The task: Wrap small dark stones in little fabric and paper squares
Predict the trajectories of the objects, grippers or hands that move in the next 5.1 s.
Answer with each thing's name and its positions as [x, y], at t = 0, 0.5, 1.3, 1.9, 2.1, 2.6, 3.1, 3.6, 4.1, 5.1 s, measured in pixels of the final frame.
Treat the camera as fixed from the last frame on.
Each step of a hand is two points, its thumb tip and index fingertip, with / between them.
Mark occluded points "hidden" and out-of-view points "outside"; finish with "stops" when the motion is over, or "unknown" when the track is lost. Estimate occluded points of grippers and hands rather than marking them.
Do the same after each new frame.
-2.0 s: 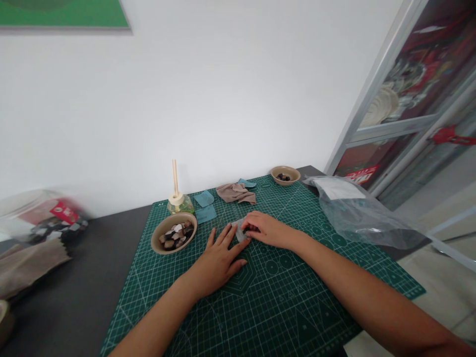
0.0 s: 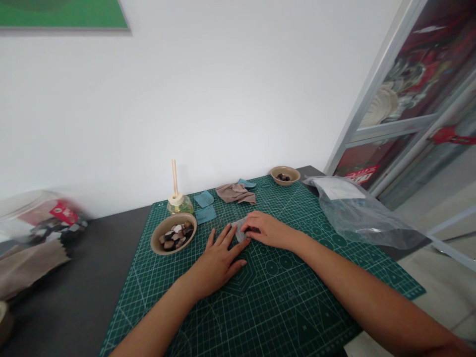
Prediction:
small dark stone: [245, 230] [251, 226] [248, 228] [252, 223] [245, 231] [248, 228] stops

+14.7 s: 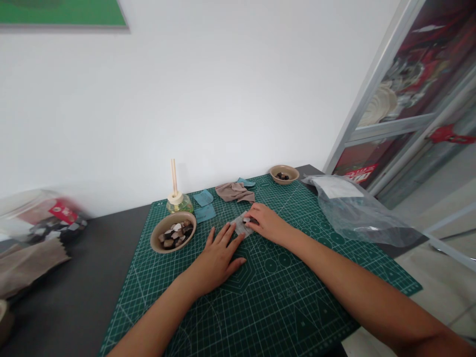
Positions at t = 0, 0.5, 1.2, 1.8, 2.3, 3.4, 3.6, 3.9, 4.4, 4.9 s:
small dark stone: [248, 220] [249, 222] [250, 222] [249, 211] [246, 223] [242, 225] [240, 226] [240, 228] [240, 232] [253, 216]
left hand: [243, 260]/[245, 236] [244, 259]/[244, 237] [242, 260]/[245, 238] [242, 261]/[247, 239] [241, 261]/[247, 240] [230, 230]/[231, 223] [235, 231]/[236, 225] [237, 230]/[233, 229] [238, 230]/[234, 236] [240, 246]/[250, 236]
right hand: [246, 224]/[244, 219] [247, 226]/[244, 223] [248, 226]/[244, 223] [250, 207]/[244, 209] [245, 224]/[240, 222] [244, 221]/[240, 222] [244, 222]/[240, 224] [243, 222]/[238, 224] [241, 229]/[237, 231] [252, 217]/[249, 215]

